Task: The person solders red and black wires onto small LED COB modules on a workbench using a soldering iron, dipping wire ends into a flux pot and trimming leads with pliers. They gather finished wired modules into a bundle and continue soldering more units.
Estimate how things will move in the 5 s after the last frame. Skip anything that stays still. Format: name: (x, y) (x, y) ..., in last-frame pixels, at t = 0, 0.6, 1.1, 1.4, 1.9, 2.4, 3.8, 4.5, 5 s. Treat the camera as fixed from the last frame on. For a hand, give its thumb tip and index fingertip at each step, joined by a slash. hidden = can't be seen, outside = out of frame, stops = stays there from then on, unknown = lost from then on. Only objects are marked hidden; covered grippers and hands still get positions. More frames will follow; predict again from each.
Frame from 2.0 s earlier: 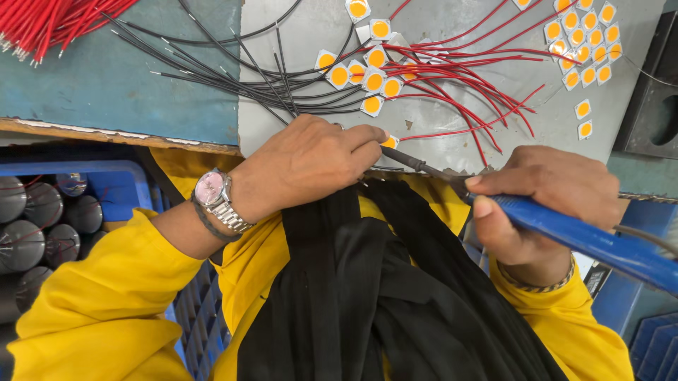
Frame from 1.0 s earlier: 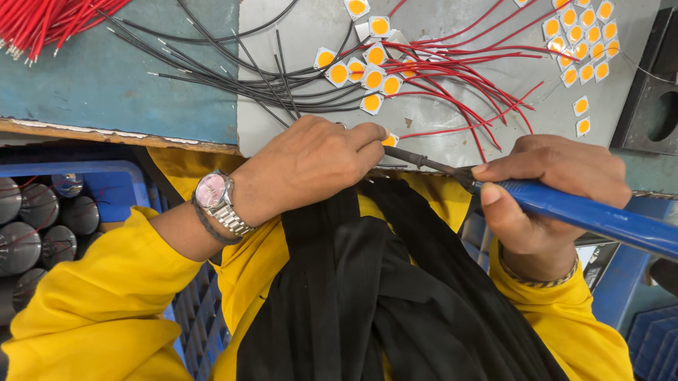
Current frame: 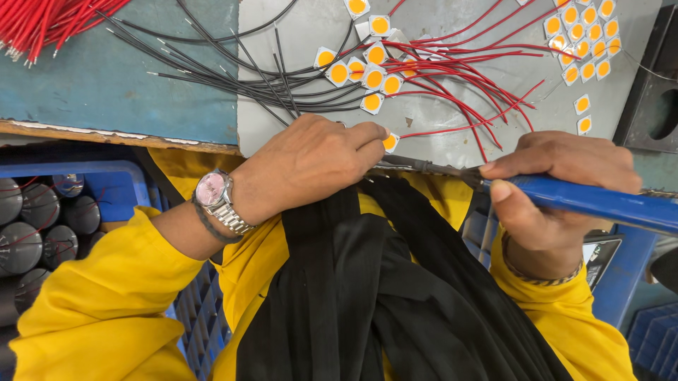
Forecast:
blue soldering iron: (530, 190) (511, 46) (453, 35) (492, 23) (496, 23) (470, 33) (581, 37) (462, 91) (443, 120)
LED module with red lead: (389, 142) (391, 141) (393, 131) (392, 128) (388, 118) (388, 116) (374, 70) (381, 102) (381, 102)
bundle of wired LED modules: (366, 74) (366, 74) (366, 74) (366, 74) (366, 74) (366, 74) (337, 34) (326, 36) (326, 36)
small bunch of black wires: hidden hidden (375, 163) (374, 160) (369, 139) (368, 138) hidden (354, 102) (346, 149)
left hand: (358, 158)/(362, 147) (358, 171)/(371, 143) (362, 149)/(367, 137) (365, 147)/(369, 133) (367, 153)/(368, 120) (368, 148)/(368, 117) (353, 95)/(346, 80) (349, 112)/(355, 84) (365, 138)/(365, 130)
right hand: (495, 180)/(501, 164) (455, 37)/(491, 10) (418, 52)/(424, 34) (418, 48)/(438, 24) (433, 32)/(451, 9) (457, 38)/(461, 16) (500, 42)/(510, 24) (447, 111)/(451, 105) (426, 131)/(433, 130)

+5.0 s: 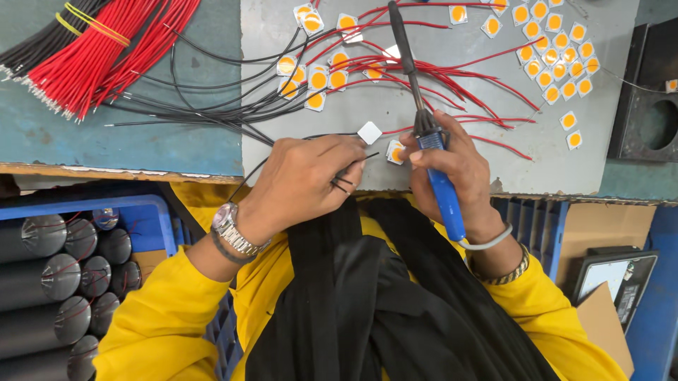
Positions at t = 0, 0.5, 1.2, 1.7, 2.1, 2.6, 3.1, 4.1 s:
blue soldering iron: (430, 143) (449, 126) (442, 128) (549, 160) (549, 205) (520, 200) (501, 213) (514, 201)
small bunch of black wires: (341, 175) (360, 187) (370, 188) (368, 196) (373, 201) (375, 203) stops
left hand: (358, 163)/(357, 157) (366, 168)/(370, 153) (376, 165)/(373, 152) (372, 173)/(374, 152) (373, 176)/(364, 170) (370, 174)/(361, 174) (371, 175)/(365, 170) (370, 172)/(366, 169)
right hand: (417, 154)/(419, 153) (405, 167)/(432, 141) (409, 156)/(431, 139) (541, 191)/(575, 149) (560, 201)/(568, 179) (485, 186)/(493, 173) (461, 198)/(461, 186) (475, 188)/(479, 174)

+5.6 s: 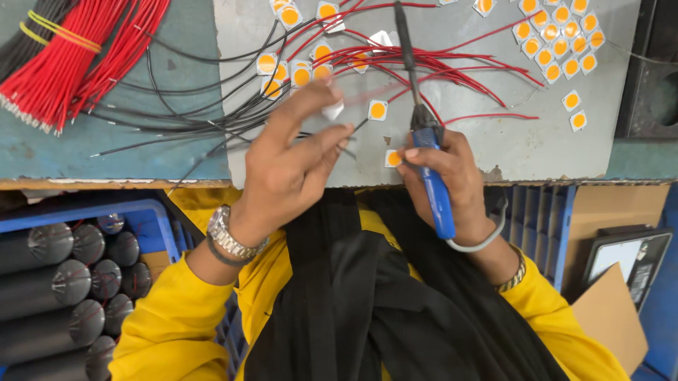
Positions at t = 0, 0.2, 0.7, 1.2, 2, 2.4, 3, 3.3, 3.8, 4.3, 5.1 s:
blue soldering iron: (425, 140) (410, 138) (407, 142) (490, 151) (508, 214) (507, 224) (502, 220) (502, 218) (498, 215) (541, 185) (466, 40)
LED module with red lead: (394, 159) (378, 160) (376, 161) (377, 161) (381, 159) stops
small bunch of black wires: (335, 145) (254, 167) (348, 209) (350, 202) (360, 201) (360, 202) (362, 203) (362, 202) (363, 203) (362, 202) (374, 204)
left hand: (344, 146)/(351, 131) (351, 172)/(354, 161) (352, 186)/(346, 179) (350, 180)/(347, 171) (359, 187)/(356, 168) (359, 182)/(357, 169) (360, 177)/(356, 169) (360, 178)/(357, 170) (357, 175)/(352, 172) (359, 178)/(355, 170) (361, 177)/(364, 170)
right hand: (399, 164)/(414, 148) (386, 167)/(401, 150) (380, 171)/(399, 153) (485, 177)/(506, 139) (469, 201)/(478, 190) (461, 204)/(471, 196) (458, 198)/(464, 191) (461, 197)/(470, 191) (455, 199)/(462, 192) (548, 163)/(554, 146) (419, 40)/(419, 30)

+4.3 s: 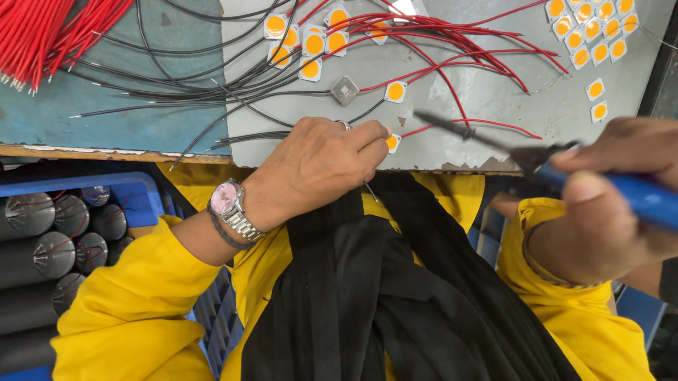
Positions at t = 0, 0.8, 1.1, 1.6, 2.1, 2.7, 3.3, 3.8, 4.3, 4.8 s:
blue soldering iron: (561, 178) (495, 15) (463, 6) (458, 9) outside (490, 88) (439, 145) (568, 176) (548, 217) (521, 234)
LED module with red lead: (395, 91) (395, 91) (395, 91) (395, 91) (360, 97) (352, 98) stops
LED module with red lead: (392, 143) (395, 141) (398, 138) (388, 103) (389, 96) stops
LED module with red lead: hidden hidden hidden hidden outside (416, 104) (392, 142) stops
small bunch of black wires: (368, 186) (381, 188) (388, 178) (366, 116) (352, 125) (336, 135) hidden hidden hidden hidden
left hand: (366, 161)/(363, 152) (369, 160)/(372, 152) (370, 154)/(369, 151) (362, 121)/(360, 104) (356, 110)/(363, 80) (358, 133)/(353, 127) (372, 166)/(365, 162) (367, 164)/(356, 168) stops
right hand: (573, 155)/(579, 137) (441, 11)/outside (428, 17)/(440, 1) (435, 38)/outside (428, 20)/outside (432, 102)/(461, 93) (404, 153)/(426, 150) (590, 183)/(593, 155) (523, 202)/(535, 192) (486, 208)/(488, 196)

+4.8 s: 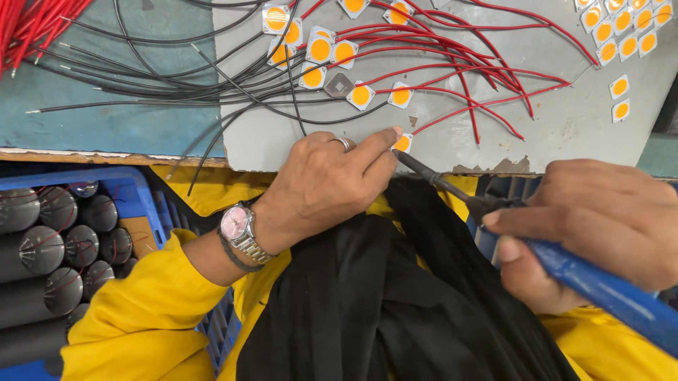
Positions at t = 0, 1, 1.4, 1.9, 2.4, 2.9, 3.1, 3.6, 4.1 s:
blue soldering iron: (540, 250) (562, 241) (546, 235) (562, 235) (548, 232) (559, 231) (552, 228) (543, 233) (575, 227)
left hand: (373, 163)/(364, 168) (374, 166)/(364, 166) (374, 167)/(366, 164) (373, 167)/(375, 156) stops
right hand: (503, 219)/(505, 207) (517, 221)/(521, 202) (506, 212)/(509, 198) (519, 213)/(522, 198) (507, 213)/(510, 198) (517, 210)/(521, 196) (513, 210)/(517, 199) (501, 208)/(503, 199) (534, 209)/(536, 191)

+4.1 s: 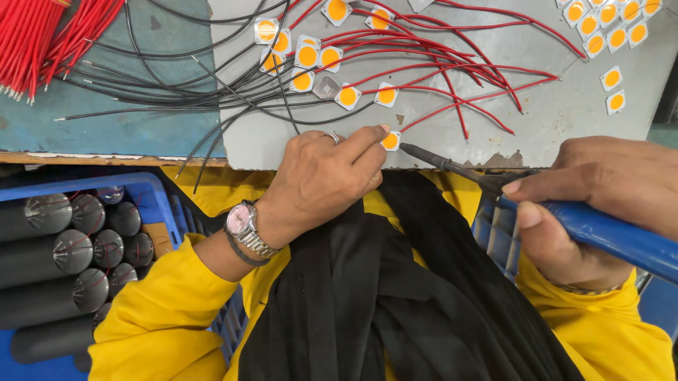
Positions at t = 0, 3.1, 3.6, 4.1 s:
bundle of wired LED modules: (304, 55) (246, 56) (299, 43) (304, 55)
left hand: (373, 168)/(366, 157) (199, 86)/(175, 71) (248, 68)/(224, 85) (265, 97)/(236, 80)

